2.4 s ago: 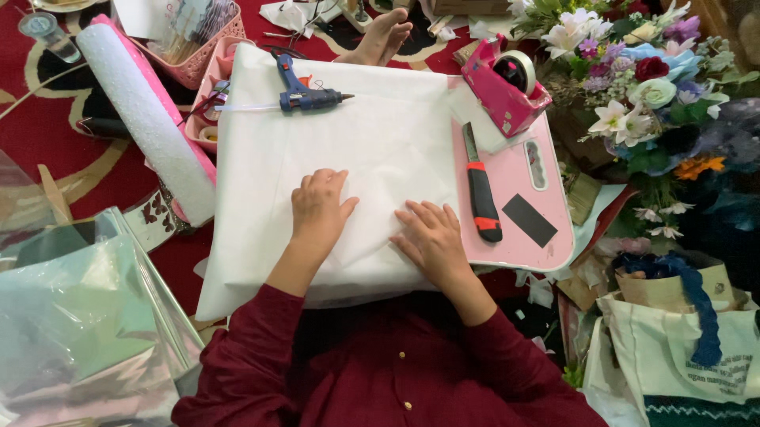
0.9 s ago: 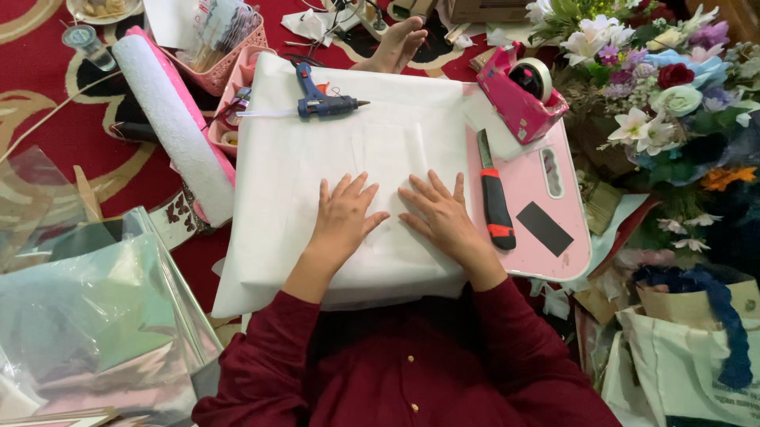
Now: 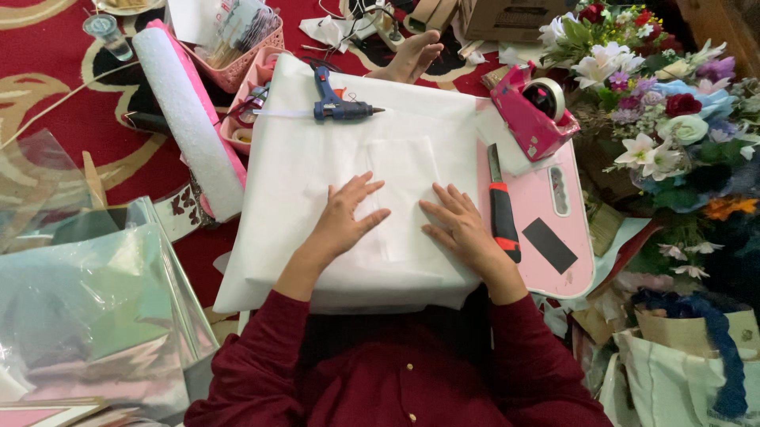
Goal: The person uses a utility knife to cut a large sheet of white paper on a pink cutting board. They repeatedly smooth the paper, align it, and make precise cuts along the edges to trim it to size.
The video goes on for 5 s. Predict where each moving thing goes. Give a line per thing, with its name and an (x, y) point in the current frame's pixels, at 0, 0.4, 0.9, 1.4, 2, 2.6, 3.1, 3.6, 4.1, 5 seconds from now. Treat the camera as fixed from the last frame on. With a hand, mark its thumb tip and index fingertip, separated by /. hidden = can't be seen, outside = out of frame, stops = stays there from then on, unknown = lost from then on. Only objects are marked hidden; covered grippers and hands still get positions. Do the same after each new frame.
left hand: (392, 220)/(386, 191) (403, 213)/(396, 185) (401, 222)/(378, 172) (405, 226)/(386, 183) (403, 220)/(382, 181) (390, 209)/(375, 180) (391, 200)/(374, 176) (396, 216)/(392, 190) (388, 220)/(385, 191) (393, 231)/(385, 190)
right hand: (426, 236)/(422, 211) (425, 234)/(418, 212) (424, 240)/(422, 215) (426, 236)/(422, 211) (423, 240)/(424, 209) (422, 240)/(422, 209) (422, 239)/(422, 209) (420, 241)/(421, 208) (419, 237)/(421, 206) (395, 280)/(391, 262)

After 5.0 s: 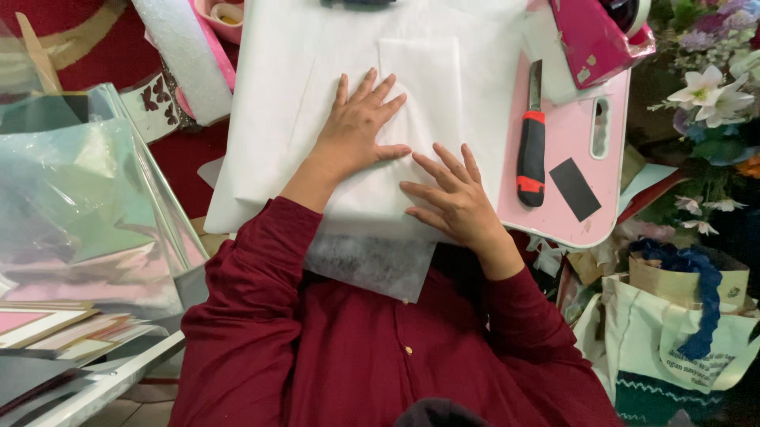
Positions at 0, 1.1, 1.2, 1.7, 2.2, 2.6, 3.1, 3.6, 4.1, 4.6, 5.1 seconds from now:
folded thin white paper sheet: (420, 116) (422, 114) (422, 114) (425, 116) (423, 121) (418, 122) (427, 120) (433, 126) stops
left hand: (409, 157)/(406, 104) (412, 161)/(405, 106) (412, 160)/(405, 105) (413, 161)/(405, 106) (411, 161)/(407, 106) (411, 161)/(407, 105) (414, 160)/(407, 106) (400, 102)/(407, 74) (405, 114)/(411, 86) (422, 126)/(419, 104) (423, 113)/(388, 69)
right hand: (407, 214)/(406, 194) (406, 215)/(402, 194) (407, 215)/(402, 192) (408, 216)/(402, 194) (435, 190)/(432, 158) (423, 144)/(416, 109) (427, 148)/(423, 112) (427, 146)/(428, 121) (428, 148)/(423, 114) stops

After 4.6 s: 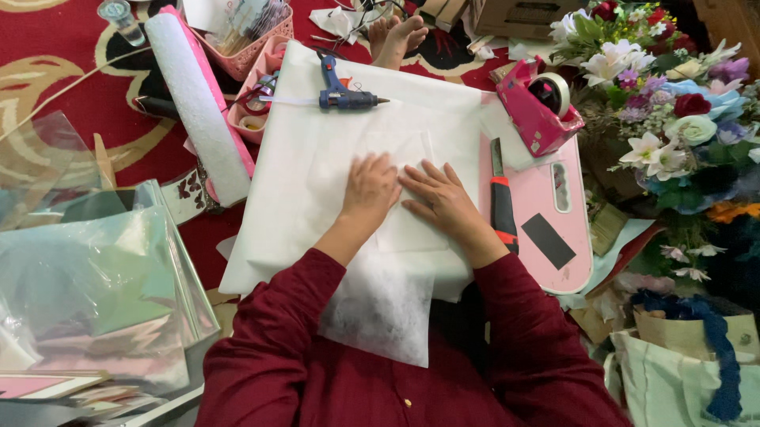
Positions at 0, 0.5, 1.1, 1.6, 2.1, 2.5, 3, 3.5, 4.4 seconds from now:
left hand: (401, 196)/(397, 179) (398, 185)/(369, 154) (399, 208)/(367, 154) (397, 205)/(373, 157) (397, 204)/(372, 156) (393, 201)/(377, 158) (392, 200)/(376, 157) (392, 200)/(376, 157) (393, 186)/(399, 168)
right hand: (405, 212)/(400, 185) (407, 211)/(401, 185) (408, 213)/(405, 185) (405, 221)/(405, 187) (405, 224)/(406, 189) (405, 226)/(403, 189) (403, 227)/(402, 192) (400, 261)/(392, 232) (396, 264)/(393, 233)

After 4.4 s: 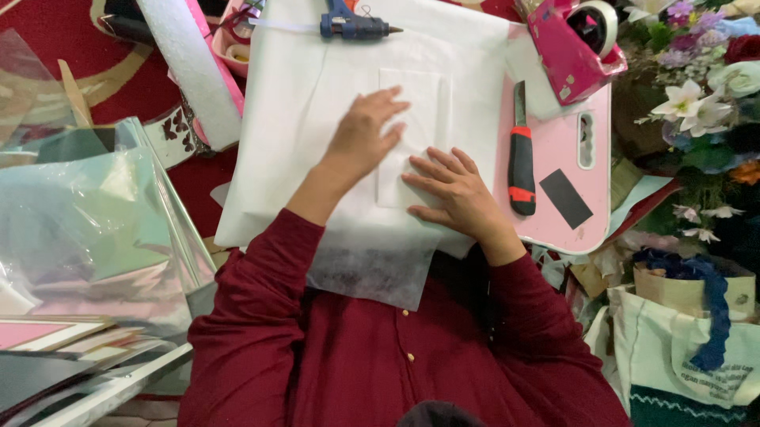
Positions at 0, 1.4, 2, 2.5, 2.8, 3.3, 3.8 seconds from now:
left hand: (409, 132)/(417, 111) (417, 160)/(412, 128) (418, 161)/(413, 124) (376, 101)/(381, 83) (419, 138)/(423, 116) (422, 149)/(418, 115) (421, 147)/(420, 118)
right hand: (408, 219)/(406, 185) (426, 188)/(428, 161) (423, 212)/(431, 165) stops

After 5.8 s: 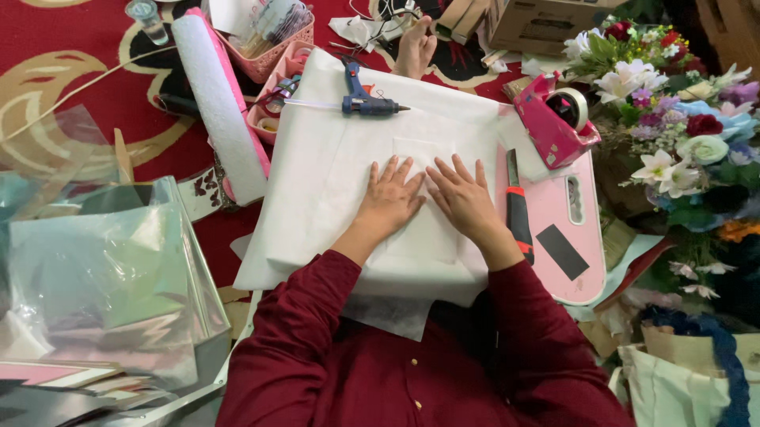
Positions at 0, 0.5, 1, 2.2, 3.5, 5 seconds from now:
red and black utility knife: (517, 211) (514, 207) (518, 240) (497, 307) (462, 288) (459, 279)
left hand: (429, 204)/(426, 181) (426, 205)/(423, 183) (438, 219)/(424, 184) (437, 216)/(433, 179) (431, 216)/(425, 180) (446, 236)/(441, 189)
right hand: (430, 196)/(426, 174) (496, 232)/(522, 203) (514, 273)/(522, 242) (504, 345)/(496, 312) (461, 326)/(464, 292) (446, 312)/(454, 279)

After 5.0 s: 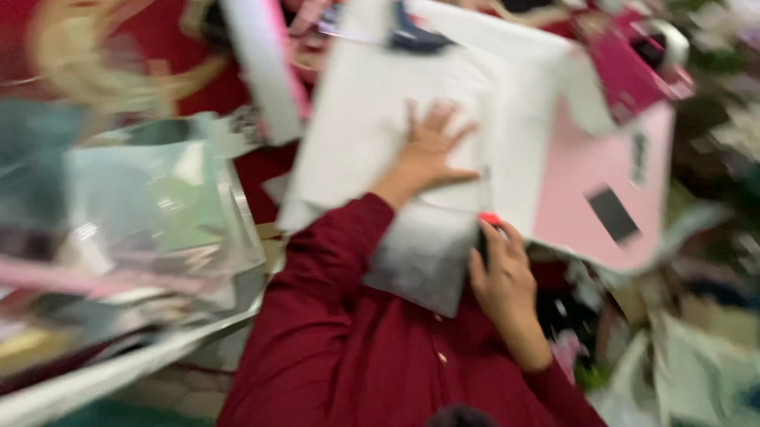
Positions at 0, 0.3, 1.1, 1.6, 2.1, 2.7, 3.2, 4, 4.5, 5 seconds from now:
red and black utility knife: (490, 229) (489, 223) (501, 249) (500, 216) (506, 226) (509, 209) (503, 191) (516, 196) (506, 166) (507, 166)
right hand: (474, 262)/(485, 229) (472, 259)/(482, 230) (487, 285)/(494, 255) (489, 252)/(490, 222) (499, 261)/(498, 234) (498, 244)/(496, 216) (494, 231)/(491, 202) (506, 232)/(504, 205) (501, 204)/(496, 177) (500, 206)/(496, 175)

